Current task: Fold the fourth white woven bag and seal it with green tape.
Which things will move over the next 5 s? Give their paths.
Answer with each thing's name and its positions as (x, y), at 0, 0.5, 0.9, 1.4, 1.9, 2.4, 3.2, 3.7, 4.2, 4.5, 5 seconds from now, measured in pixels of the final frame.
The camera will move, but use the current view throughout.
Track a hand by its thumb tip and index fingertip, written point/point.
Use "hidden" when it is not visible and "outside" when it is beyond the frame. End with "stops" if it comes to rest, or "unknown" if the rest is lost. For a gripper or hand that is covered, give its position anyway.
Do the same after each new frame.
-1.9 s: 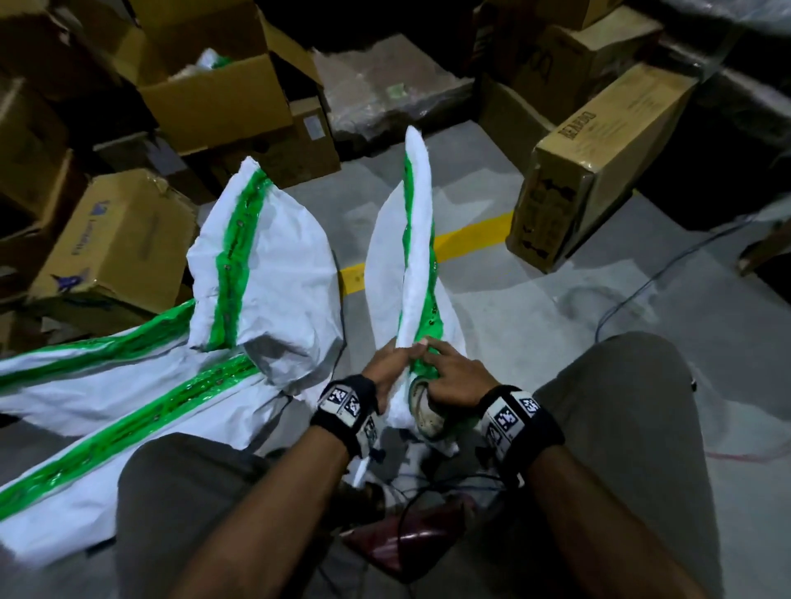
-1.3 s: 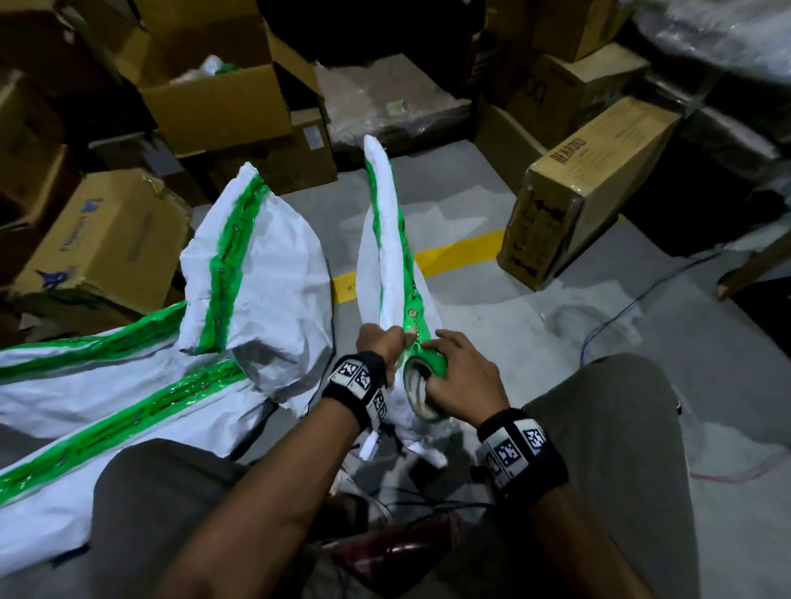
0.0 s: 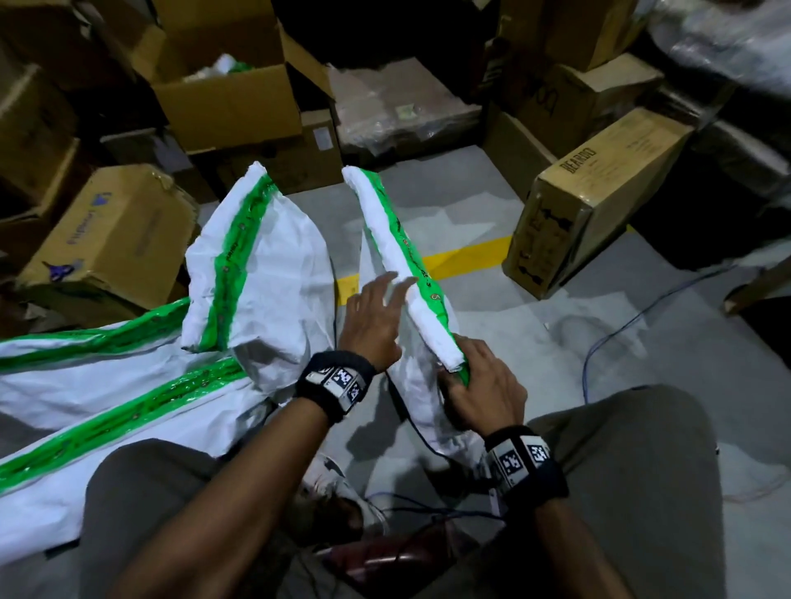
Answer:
white woven bag with green tape: (414, 315) (465, 348) (506, 364) (553, 381) (539, 364) (514, 371) (497, 356) (511, 363) (472, 368) (443, 331) (426, 321)
green tape roll: (457, 377) (564, 328) (622, 291) (623, 239) (630, 220) (576, 285) (539, 275) (495, 344) (482, 293) (457, 373) (431, 388)
left hand: (399, 343)/(411, 287) (496, 301)/(484, 282) (574, 266)/(546, 260) (604, 273)/(580, 281) (586, 205)/(558, 231) (535, 192)/(511, 211) (512, 195)/(496, 205) (534, 240)/(516, 239) (450, 231)/(425, 250) (418, 218)/(392, 237) (424, 311)/(412, 310)
right hand: (444, 365)/(451, 336) (544, 295)/(564, 273) (652, 252)/(647, 266) (636, 246)/(658, 224) (637, 224)/(662, 200) (584, 276)/(578, 226) (547, 271)/(559, 225) (475, 319)/(502, 250) (484, 303)/(509, 250) (447, 357)/(444, 279) (416, 375)/(406, 306)

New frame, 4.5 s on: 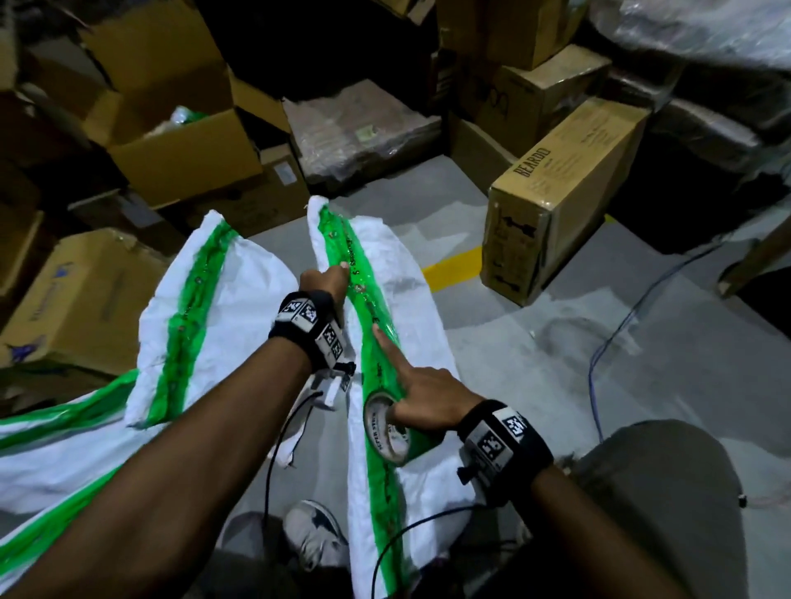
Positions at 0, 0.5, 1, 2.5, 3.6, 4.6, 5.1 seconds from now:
white woven bag with green tape: (398, 371) (373, 366) (360, 386) (345, 413) (347, 400) (329, 398) (326, 389)
green tape roll: (398, 427) (383, 440) (362, 423) (365, 421) hidden (342, 443) (334, 430)
left hand: (351, 258)/(334, 278) (366, 356)/(359, 354) (345, 364)/(334, 373) (317, 415)/(313, 393) (307, 386)/(311, 386) (322, 429)/(324, 426) (319, 391)/(301, 406)
right hand: (387, 410)/(374, 325) (367, 427)/(350, 353) (370, 426)/(352, 357) (360, 431)/(342, 367) (341, 477)/(323, 401) (332, 452)/(335, 405) (343, 438)/(331, 392)

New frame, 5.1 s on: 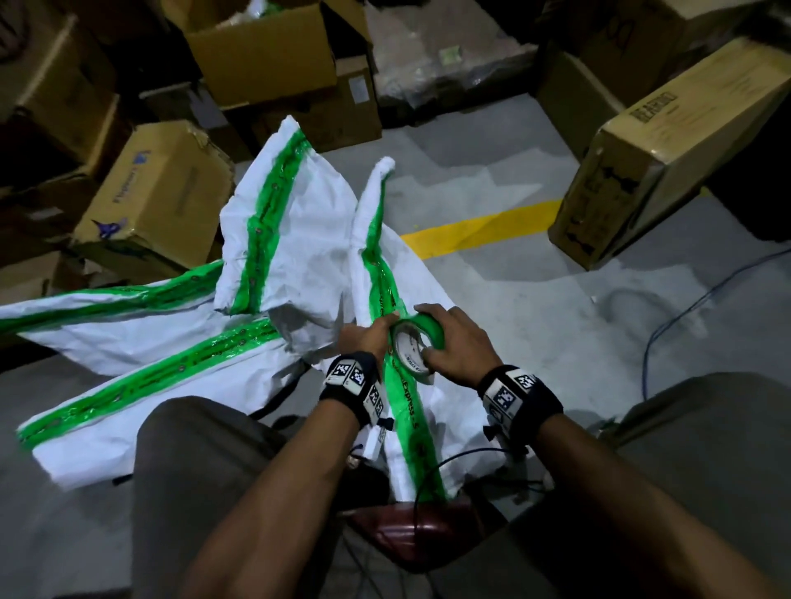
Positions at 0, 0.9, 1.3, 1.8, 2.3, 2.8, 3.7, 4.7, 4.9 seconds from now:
white woven bag with green tape: (405, 309) (405, 308) (401, 317) (419, 324) (413, 305) (416, 304) (420, 293) (406, 295) (410, 301)
green tape roll: (417, 345) (406, 348) (418, 378) (435, 409) (439, 349) (455, 404) (447, 418) hidden hidden
left hand: (402, 307)/(375, 321) (392, 311)/(425, 329) (389, 304)/(367, 319) (424, 353)/(425, 341) (411, 299)/(401, 306) (436, 342)/(438, 336) (421, 295)/(416, 291) (460, 412)/(426, 358) (460, 422)/(437, 369)
right hand: (426, 354)/(417, 310) (409, 365)/(412, 320) (428, 384)/(406, 336) (423, 408)/(419, 357) (445, 366)/(446, 302) (443, 423)/(435, 348) (447, 420)/(454, 341) (396, 354)/(447, 318) (434, 328)/(456, 323)

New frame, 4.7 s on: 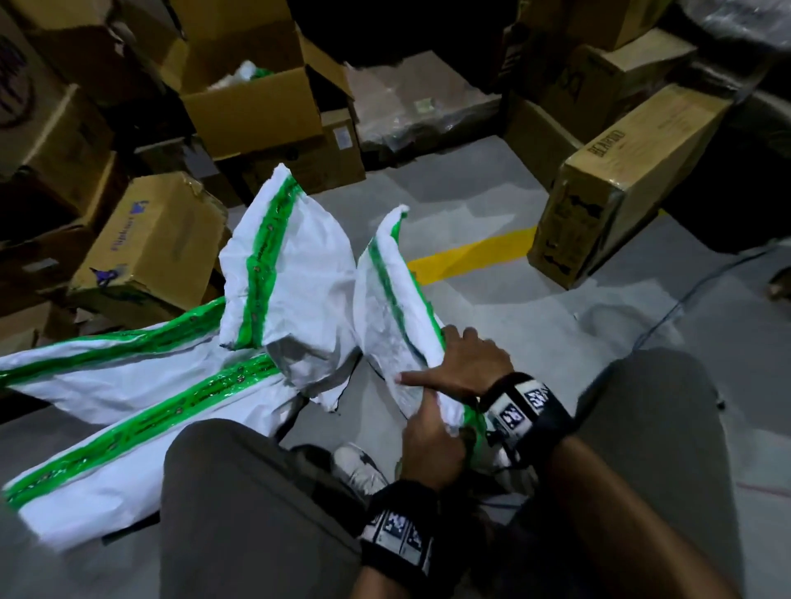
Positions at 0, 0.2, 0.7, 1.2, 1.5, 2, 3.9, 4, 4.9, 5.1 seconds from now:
white woven bag with green tape: (402, 321) (406, 327) (468, 332) (520, 342) (520, 352) (519, 361) (474, 352) stops
green tape roll: hidden hidden (398, 375) (357, 326) (347, 329) (322, 355) hidden hidden (302, 334) (292, 353)
small purple-handled scissors: (105, 275) (105, 275) (105, 275) (105, 275) (105, 275) (105, 275) (105, 275) (105, 275) (187, 261) (300, 272)
left hand: (465, 424)/(428, 376) (466, 432)/(439, 385) (419, 396)/(406, 354) (383, 351)/(359, 296) (364, 360)/(365, 311) (350, 383)/(344, 358) unknown
right hand: (401, 372)/(444, 337) (434, 346)/(453, 341) (505, 320)/(495, 321) (519, 317)/(535, 311) (488, 335)/(528, 342) (392, 393)/(389, 369) (87, 305)/(105, 299) (80, 302)/(102, 295) (176, 256)/(179, 255) (297, 248)/(299, 267)

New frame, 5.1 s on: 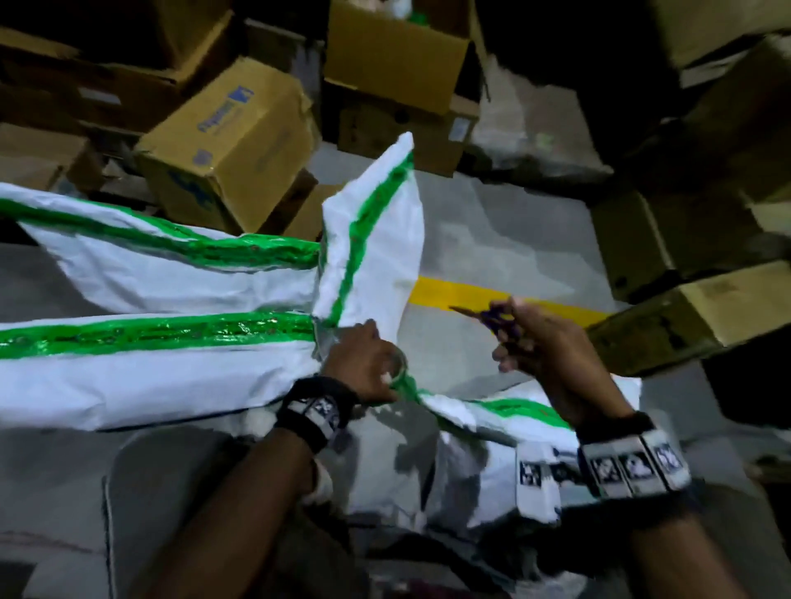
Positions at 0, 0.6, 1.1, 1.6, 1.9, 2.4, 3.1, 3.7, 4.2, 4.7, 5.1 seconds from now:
green tape roll: (388, 364) (385, 385) (384, 384) (374, 384) (371, 383) (367, 389) (355, 392) (352, 422) (331, 408) (366, 396) (378, 413)
small purple-handled scissors: (491, 319) (485, 461) (488, 461) (431, 412) (414, 399) (404, 402) (403, 428) (386, 409) (399, 392) (439, 358) (419, 373)
left hand: (400, 401)/(395, 365) (405, 422)/(397, 380) (402, 419)/(393, 392) (391, 415)/(373, 397) (386, 416)/(368, 390) (380, 423)/(365, 392) (370, 422)/(359, 368) (379, 423)/(370, 390) (357, 405)/(350, 372) (380, 398)/(380, 366) (399, 412)/(394, 363)
right hand: (515, 301)/(492, 313) (481, 477)/(485, 474) (478, 452)/(476, 459) (430, 403)/(420, 412) (409, 384)/(416, 402) (395, 392)/(400, 401) (398, 413)/(397, 438) (381, 434)/(405, 382) (398, 421)/(414, 389) (410, 372)/(438, 359) (400, 391)/(424, 371)

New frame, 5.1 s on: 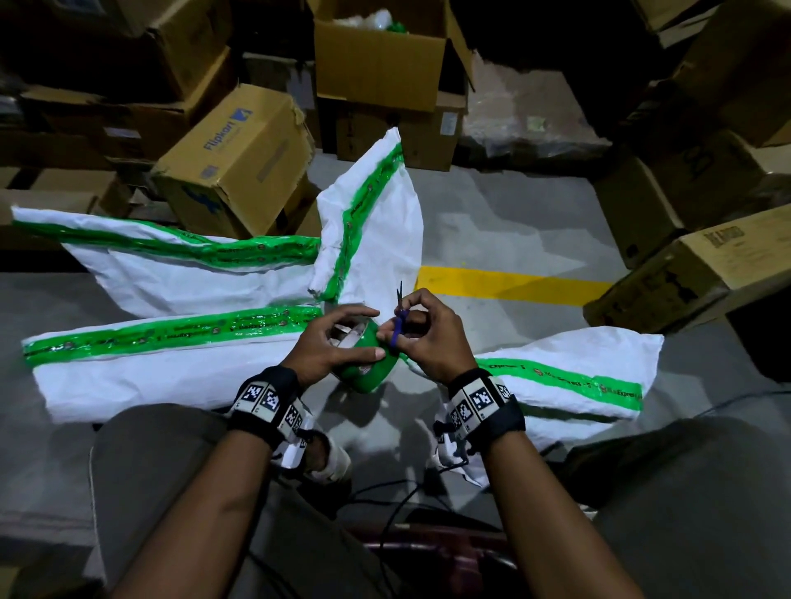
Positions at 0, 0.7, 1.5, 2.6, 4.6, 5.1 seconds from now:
green tape roll: (366, 358) (371, 366) (369, 370) (194, 182) (192, 157) (192, 157)
small purple-handled scissors: (399, 319) (428, 325) (418, 319) (329, 277) hidden hidden
left hand: (383, 354)/(378, 315) (388, 381)/(385, 332) (392, 370)/(376, 336) (186, 180)/(201, 164) unknown
right hand: (384, 338)/(403, 316) (399, 341)/(424, 322) (398, 337)/(417, 316) (312, 299)/(316, 277) unknown

